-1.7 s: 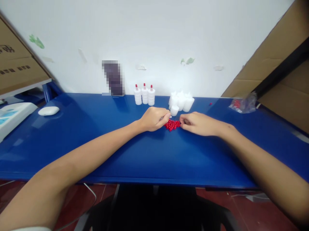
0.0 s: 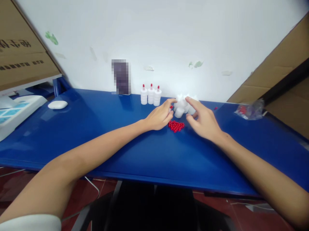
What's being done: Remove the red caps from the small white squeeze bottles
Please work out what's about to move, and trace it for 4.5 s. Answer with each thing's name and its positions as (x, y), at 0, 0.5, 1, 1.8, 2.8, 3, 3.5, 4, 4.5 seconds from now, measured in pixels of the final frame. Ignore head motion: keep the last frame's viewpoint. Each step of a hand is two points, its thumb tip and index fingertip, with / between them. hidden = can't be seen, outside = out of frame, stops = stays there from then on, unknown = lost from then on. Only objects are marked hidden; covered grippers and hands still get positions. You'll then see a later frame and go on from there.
small white squeeze bottle: (168, 112) (169, 115) (172, 114) (173, 121) (170, 117) stops
small red bottle cap: (172, 108) (176, 112) (177, 109) (181, 119) (186, 121) (185, 121) (183, 121) (183, 121) (180, 122)
left hand: (174, 112)/(178, 102) (177, 115)/(175, 117) (175, 117)/(177, 113) (177, 120)/(176, 119) (175, 117)/(171, 120) (176, 119)/(172, 121) stops
right hand: (189, 115)/(184, 98) (186, 116)/(181, 102) (183, 117)/(183, 111) (180, 119)/(186, 126) (187, 124)/(187, 125) (189, 125)/(187, 125) (186, 125)/(185, 125) (186, 125)/(182, 123) (185, 126)/(182, 126)

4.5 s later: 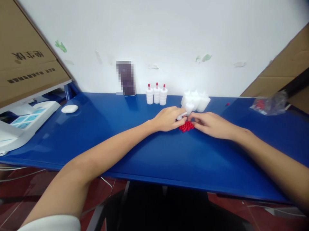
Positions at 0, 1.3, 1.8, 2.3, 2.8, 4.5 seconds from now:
small white squeeze bottle: (180, 117) (181, 113) (179, 113) (202, 104) (199, 106) hidden
left hand: (185, 119)/(183, 119) (189, 116)/(185, 110) (186, 118)/(186, 107) (146, 80)/(144, 91) (140, 80)/(136, 91) (150, 88)/(150, 89)
right hand: (194, 125)/(191, 125) (192, 120)/(191, 123) (191, 121)/(179, 114) (204, 110)/(197, 93) (199, 113)/(191, 98) (196, 116)/(188, 117)

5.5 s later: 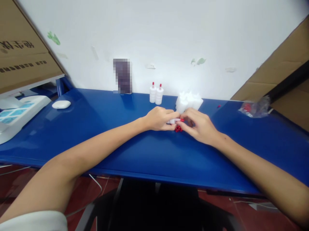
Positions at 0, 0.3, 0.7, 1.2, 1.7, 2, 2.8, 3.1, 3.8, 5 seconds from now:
small white squeeze bottle: (173, 121) (171, 121) (169, 112) stops
left hand: (176, 124)/(175, 120) (174, 123)/(174, 120) (176, 114)/(174, 112) (179, 109)/(175, 113) (180, 111)/(176, 114) (180, 111)/(176, 114) (180, 110)/(176, 114) (180, 109)/(176, 113) (180, 112)/(176, 112) (181, 112)/(176, 114)
right hand: (179, 122)/(181, 123) (180, 120)/(182, 126) (184, 117)/(192, 125) (184, 117)/(190, 121) (183, 122)/(185, 122) (183, 123)/(184, 122) (184, 123)/(181, 123) (184, 124)/(180, 123) stops

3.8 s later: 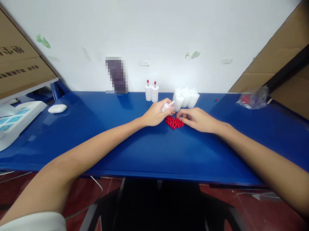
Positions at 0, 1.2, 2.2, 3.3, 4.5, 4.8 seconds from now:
small white squeeze bottle: (166, 107) (166, 108) (165, 107) (170, 110) (190, 103) hidden
left hand: (175, 108)/(173, 108) (177, 108)/(173, 111) (177, 107)/(173, 110) (179, 114)/(178, 107) (174, 109)/(175, 111) (176, 112)/(176, 112)
right hand: (180, 120)/(177, 120) (179, 121)/(177, 122) (179, 116)/(177, 120) (183, 113)/(171, 105) (186, 109)/(194, 119) (177, 115)/(175, 112)

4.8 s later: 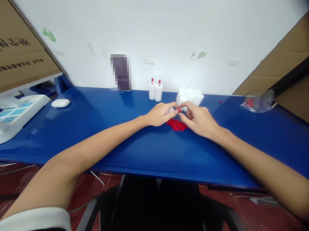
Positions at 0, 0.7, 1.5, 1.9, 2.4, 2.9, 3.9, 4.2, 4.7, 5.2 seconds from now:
small white squeeze bottle: (170, 112) (171, 114) (172, 112) (169, 108) (170, 109) (170, 110) (174, 113) (184, 108) (191, 102) (191, 102)
small red bottle cap: (180, 110) (179, 112) (184, 113) (183, 116) (182, 118) (180, 119) hidden hidden hidden hidden
left hand: (180, 111)/(179, 112) (178, 114)/(175, 117) (177, 110)/(178, 113) (174, 105)/(175, 109) (175, 107)/(175, 111) (175, 108)/(176, 112) (183, 113)/(179, 115) (178, 105)/(179, 102) (171, 95)/(168, 109) (167, 102)/(168, 107)
right hand: (181, 114)/(179, 111) (179, 115)/(180, 119) (185, 119)/(186, 119) (184, 120)/(184, 120) (186, 121)/(183, 121) (182, 121)/(181, 122) (181, 114)/(179, 115) (187, 109)/(190, 115) (196, 104)/(199, 108) (195, 106)/(193, 107)

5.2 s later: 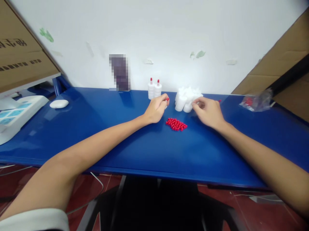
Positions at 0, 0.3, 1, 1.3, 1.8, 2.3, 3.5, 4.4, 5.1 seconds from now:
small white squeeze bottle: (164, 105) (169, 106) (174, 112) (173, 113) (170, 109) (170, 110) (170, 111) (171, 111) (169, 109)
small red bottle cap: (168, 99) (177, 100) (183, 110) (183, 110) (183, 111) (179, 116) (178, 116) hidden hidden
left hand: (166, 101)/(167, 106) (177, 107)/(179, 101) (178, 116)/(178, 114) (176, 113)/(178, 113) (175, 110)/(174, 111) (175, 111)/(176, 110) (173, 113)/(175, 112) (175, 112)/(177, 109) (173, 108)/(174, 107)
right hand: (194, 105)/(192, 107) (188, 107)/(188, 114) (180, 113)/(181, 114) (181, 111)/(187, 118) (182, 114)/(184, 116) (182, 118)/(179, 119) (180, 119)/(178, 120) (180, 115)/(179, 119) (201, 99)/(200, 104)

